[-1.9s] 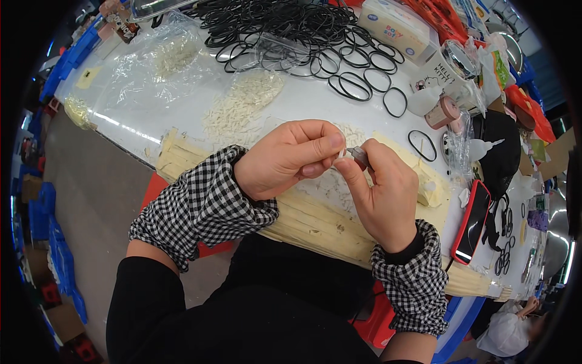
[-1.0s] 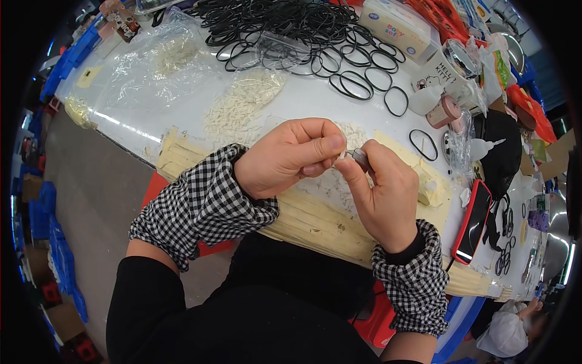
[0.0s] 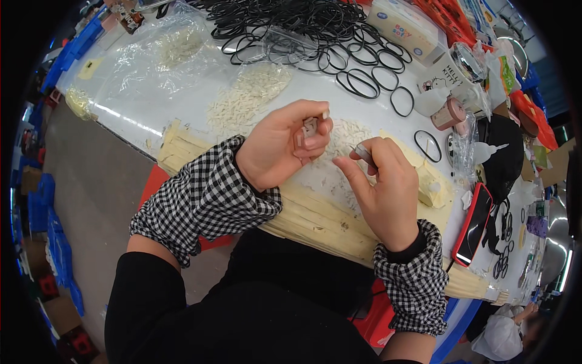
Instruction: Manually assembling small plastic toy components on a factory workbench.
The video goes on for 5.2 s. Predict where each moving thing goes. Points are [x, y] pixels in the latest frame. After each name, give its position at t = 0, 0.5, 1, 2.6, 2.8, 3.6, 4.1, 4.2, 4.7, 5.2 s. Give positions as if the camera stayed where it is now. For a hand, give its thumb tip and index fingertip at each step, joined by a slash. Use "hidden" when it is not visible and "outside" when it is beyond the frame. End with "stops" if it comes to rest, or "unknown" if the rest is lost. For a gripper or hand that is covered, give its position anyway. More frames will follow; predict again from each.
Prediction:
grey craft knife: [365, 154] [335, 162] [385, 151] [365, 156] [365, 155] [375, 181] [369, 175] [399, 164] [409, 192] [378, 176]
handful of small white plastic parts: [309, 128] [295, 124] hidden hidden hidden [312, 133] [316, 141] [326, 157] hidden hidden
small white plastic part: hidden hidden [357, 136] [349, 152] [349, 151] hidden hidden hidden hidden hidden
left hand: [319, 106]/[325, 121] [303, 98]/[312, 104] [344, 131]/[350, 141] [343, 135]/[351, 149] [343, 137]/[351, 150] [317, 111]/[324, 124] [333, 122]/[336, 137] [347, 132]/[351, 150] [376, 154]/[373, 171] [356, 156]/[360, 170]
right hand: [342, 161]/[360, 158] [336, 165]/[340, 159] [365, 145]/[369, 140] [337, 161]/[366, 167] [338, 159]/[365, 166] [356, 193]/[370, 184] [360, 179]/[368, 168] [372, 165]/[382, 159] [370, 177]/[386, 168] [353, 183]/[383, 181]

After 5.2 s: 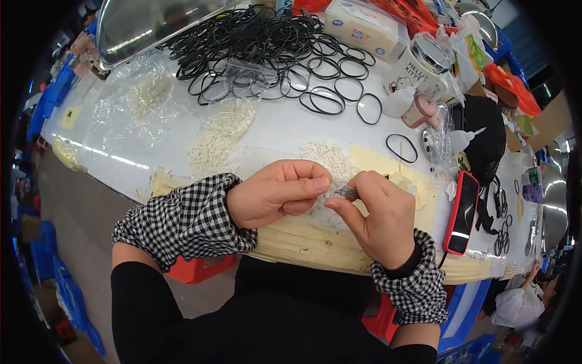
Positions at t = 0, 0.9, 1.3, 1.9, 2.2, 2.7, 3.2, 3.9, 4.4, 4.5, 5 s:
grey craft knife: [350, 193] [344, 196] [345, 196] [344, 197] [344, 196] [341, 200] [350, 194] [371, 199] [365, 203] [364, 205] [345, 183]
left hand: [324, 180]/[331, 191] [321, 183]/[330, 191] [320, 183]/[329, 192] [319, 184]/[328, 191] [320, 183]/[329, 192] [290, 150]/[295, 162] [321, 176]/[332, 182] [321, 178]/[331, 187] [320, 172]/[329, 181] [318, 171]/[327, 180] [318, 165]/[322, 179]
right hand: [327, 205]/[356, 197] [323, 206]/[351, 203] [323, 204]/[350, 202] [321, 205]/[349, 202] [321, 204]/[349, 201] [334, 206]/[343, 198] [345, 193]/[344, 179] [341, 190]/[344, 179] [340, 185]/[339, 173] [338, 188]/[340, 178] [322, 195]/[345, 187]

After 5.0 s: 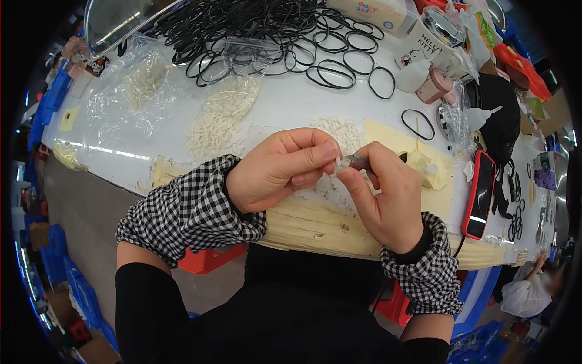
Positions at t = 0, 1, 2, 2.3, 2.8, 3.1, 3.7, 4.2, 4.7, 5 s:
grey craft knife: [359, 163] [354, 171] [355, 172] [355, 174] [348, 180] [343, 181] [342, 180] [367, 165] [360, 171] [357, 176]
handful of small white plastic parts: hidden hidden [305, 155] [300, 152] [293, 147] [293, 154] [289, 153] [305, 152] hidden hidden
small white plastic part: [338, 158] hidden [337, 175] [337, 173] hidden hidden hidden hidden hidden hidden
small white plastic part: hidden hidden hidden hidden hidden hidden hidden [344, 159] [341, 173] [342, 182]
right hand: [334, 176]/[359, 167] [331, 181]/[361, 181] [332, 181]/[362, 183] [333, 181]/[362, 181] [342, 189]/[350, 181] [346, 186]/[349, 174] [344, 186]/[344, 175] [353, 168]/[358, 160] [337, 184]/[364, 177] [336, 189]/[361, 185]

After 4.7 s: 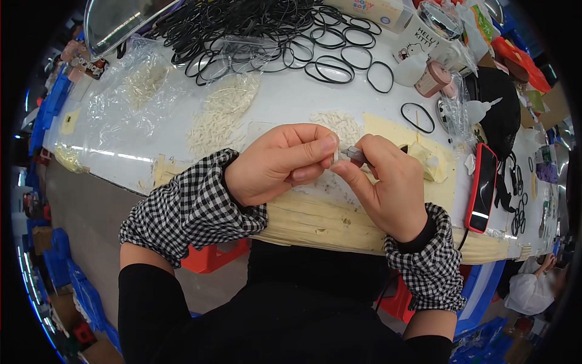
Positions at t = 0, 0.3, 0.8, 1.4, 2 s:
grey craft knife: [356, 155] [353, 160] [350, 164] [347, 169] [329, 178]
small white plastic part: [336, 156] [336, 163] [332, 168] [329, 168] hidden
left hand: [328, 138]/[333, 155] [329, 146]/[338, 162] [325, 151]/[334, 164] [323, 149]/[330, 164] [304, 123]/[313, 141]
right hand: [332, 166]/[360, 162] [330, 171]/[358, 170] [326, 176]/[353, 174] [325, 179]/[352, 179] [332, 184]/[337, 174]

